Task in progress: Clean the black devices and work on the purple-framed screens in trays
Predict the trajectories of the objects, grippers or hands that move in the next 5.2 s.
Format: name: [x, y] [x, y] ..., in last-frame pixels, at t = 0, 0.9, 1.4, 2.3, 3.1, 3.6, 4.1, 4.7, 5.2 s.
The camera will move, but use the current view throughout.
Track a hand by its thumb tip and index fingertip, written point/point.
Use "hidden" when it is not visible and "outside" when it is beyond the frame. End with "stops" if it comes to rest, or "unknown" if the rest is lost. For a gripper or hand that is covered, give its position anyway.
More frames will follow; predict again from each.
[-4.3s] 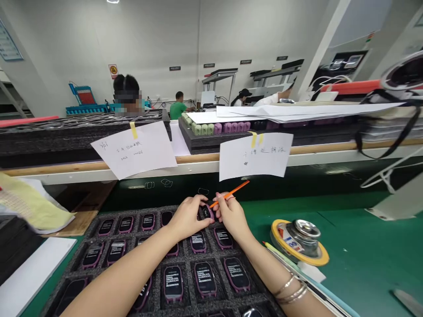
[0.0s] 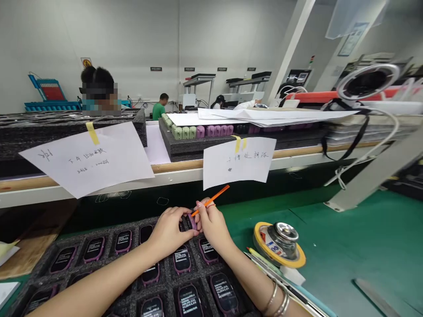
orange plastic pry stick: [211, 201] [198, 201] [194, 212] [203, 211] outside [361, 312] [169, 205] [165, 214] [168, 213]
purple-framed watch screen: [146, 234] hidden hidden hidden hidden [149, 236] [136, 243] [138, 241] [145, 240]
left hand: [194, 232]/[192, 215] [174, 236]/[176, 229] [173, 239]/[170, 213] [168, 227]/[158, 234] [164, 226]/[157, 229] [158, 233]/[154, 235] [145, 247]/[147, 241] [147, 247]/[145, 228] [135, 245]/[132, 245]
right hand: [196, 200]/[196, 209] [183, 202]/[183, 207] [177, 213]/[183, 217] [186, 208]/[184, 213] outside/[359, 308] [302, 262]/[274, 239] [151, 207]/[150, 211] [145, 217]/[154, 221] [150, 217]/[155, 221]

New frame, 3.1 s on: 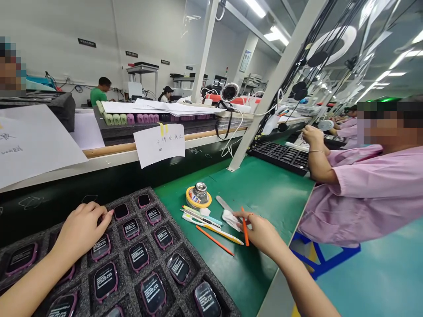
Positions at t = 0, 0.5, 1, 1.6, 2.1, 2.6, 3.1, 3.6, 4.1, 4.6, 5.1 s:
orange plastic pry stick: [245, 228] [218, 210] [116, 193] [111, 201] [114, 199] [90, 210] [89, 217] [88, 219] [123, 206] [123, 222] [122, 223]
purple-framed watch screen: hidden [97, 224] [82, 234] [85, 232] [94, 228] stops
purple-framed watch screen: hidden hidden hidden hidden [62, 246] [48, 250] [52, 248] [53, 248] [61, 244] stops
purple-framed watch screen: [100, 247] [100, 247] [100, 247] [100, 247] [100, 247] [100, 247] [100, 247] [100, 247] [97, 256] [93, 259] [91, 257]
left hand: [112, 212]/[107, 219] [106, 220]/[103, 223] [93, 235]/[95, 230] [95, 236]/[91, 220] [81, 237]/[77, 241] [64, 254]/[64, 247] [66, 257]/[59, 234] [66, 254]/[59, 237] [109, 265]/[109, 251] [98, 267]/[97, 257] [97, 268]/[92, 247]
right hand: [242, 223]/[233, 217] [197, 197]/[188, 192] [95, 199]/[96, 204] [89, 208]/[101, 211] [94, 206]/[101, 210] [62, 222]/[75, 223] [61, 230]/[73, 229] [58, 231]/[72, 230] [97, 214]/[110, 216] [96, 233]/[111, 234] [96, 238]/[108, 238]

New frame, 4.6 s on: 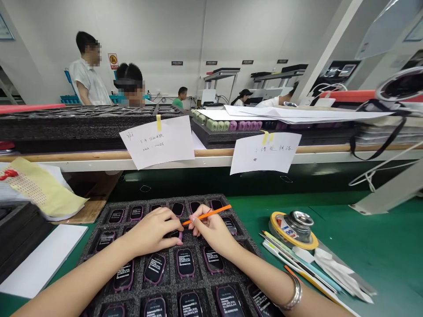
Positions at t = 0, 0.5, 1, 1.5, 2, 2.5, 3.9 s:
orange plastic pry stick: [207, 215] [204, 216] [238, 202] [240, 210] [231, 210] [228, 211] [267, 205]
left hand: [181, 242]/[180, 233] [179, 242]/[177, 223] [212, 243]/[215, 229] [208, 241]/[211, 233] [204, 235]/[206, 226] [204, 236]/[201, 219] [241, 239]/[238, 229]
right hand: [188, 215]/[193, 221] [185, 218]/[190, 222] [218, 194]/[218, 201] [224, 205]/[218, 211] [215, 209]/[217, 216] [213, 211]/[214, 218] [252, 196]/[239, 203]

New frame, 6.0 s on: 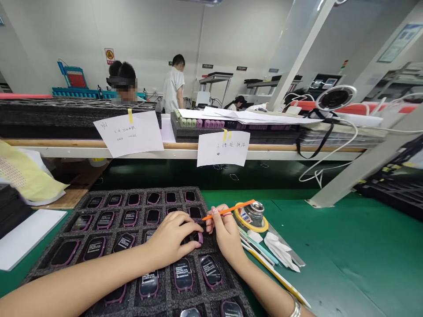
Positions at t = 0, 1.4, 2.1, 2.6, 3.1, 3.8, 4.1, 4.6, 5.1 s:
orange plastic pry stick: [228, 210] [201, 214] [200, 219] [188, 217] [174, 223] [176, 225] [176, 224] [177, 224] [188, 250]
left hand: [197, 242]/[202, 233] [177, 248]/[178, 239] [175, 250]/[165, 239] [149, 250]/[153, 242] [149, 253]/[150, 233] [151, 252]/[155, 228] [151, 252]/[155, 230] [158, 289]/[158, 281] [144, 296]/[152, 282]
right hand: [213, 205]/[212, 216] [183, 213]/[186, 221] [180, 221]/[185, 229] [167, 217]/[172, 222] [155, 222]/[163, 229] [154, 225]/[162, 231] [154, 225]/[162, 231] [157, 224]/[165, 230] [161, 250]/[167, 259]

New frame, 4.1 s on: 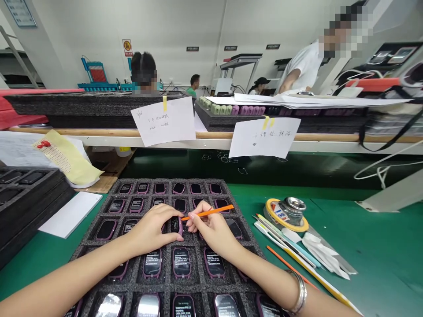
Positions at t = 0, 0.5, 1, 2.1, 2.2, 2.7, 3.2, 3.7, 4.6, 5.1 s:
orange plastic pry stick: [208, 213] [210, 213] [225, 239] [250, 236] [272, 230] [255, 243] [250, 244] [290, 239] [289, 243] [290, 245]
purple-framed watch screen: [270, 307] [270, 307] [270, 307] [270, 307] [270, 307] [270, 307] [270, 307] [270, 307] [270, 307] outside
left hand: [181, 237]/[184, 218] [192, 271]/[191, 264] [179, 275]/[186, 264] [196, 254]/[199, 250] [211, 263]/[214, 256] [214, 274]/[219, 266] [208, 271]/[216, 256] [228, 265]/[233, 250] [242, 273]/[254, 260] [269, 305]/[275, 302]
right hand: [187, 212]/[192, 218] [190, 211]/[195, 218] [198, 236]/[201, 245] [220, 230]/[222, 240] [237, 219]/[234, 228] [230, 239]/[230, 255] [225, 243]/[226, 257] [255, 230]/[255, 244] [266, 238]/[261, 253] [261, 239]/[264, 256]

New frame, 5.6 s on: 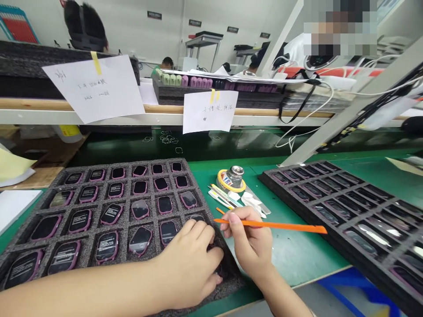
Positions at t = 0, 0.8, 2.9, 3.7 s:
orange plastic pry stick: [270, 225] [252, 242] [216, 247] [212, 245]
left hand: [223, 281]/[215, 261] [203, 274]/[209, 254] [158, 280]/[175, 276] [164, 295]/[160, 272]
right hand: [229, 214]/[225, 226] [226, 236]/[225, 253] [192, 246]/[187, 259] [184, 246]/[186, 268]

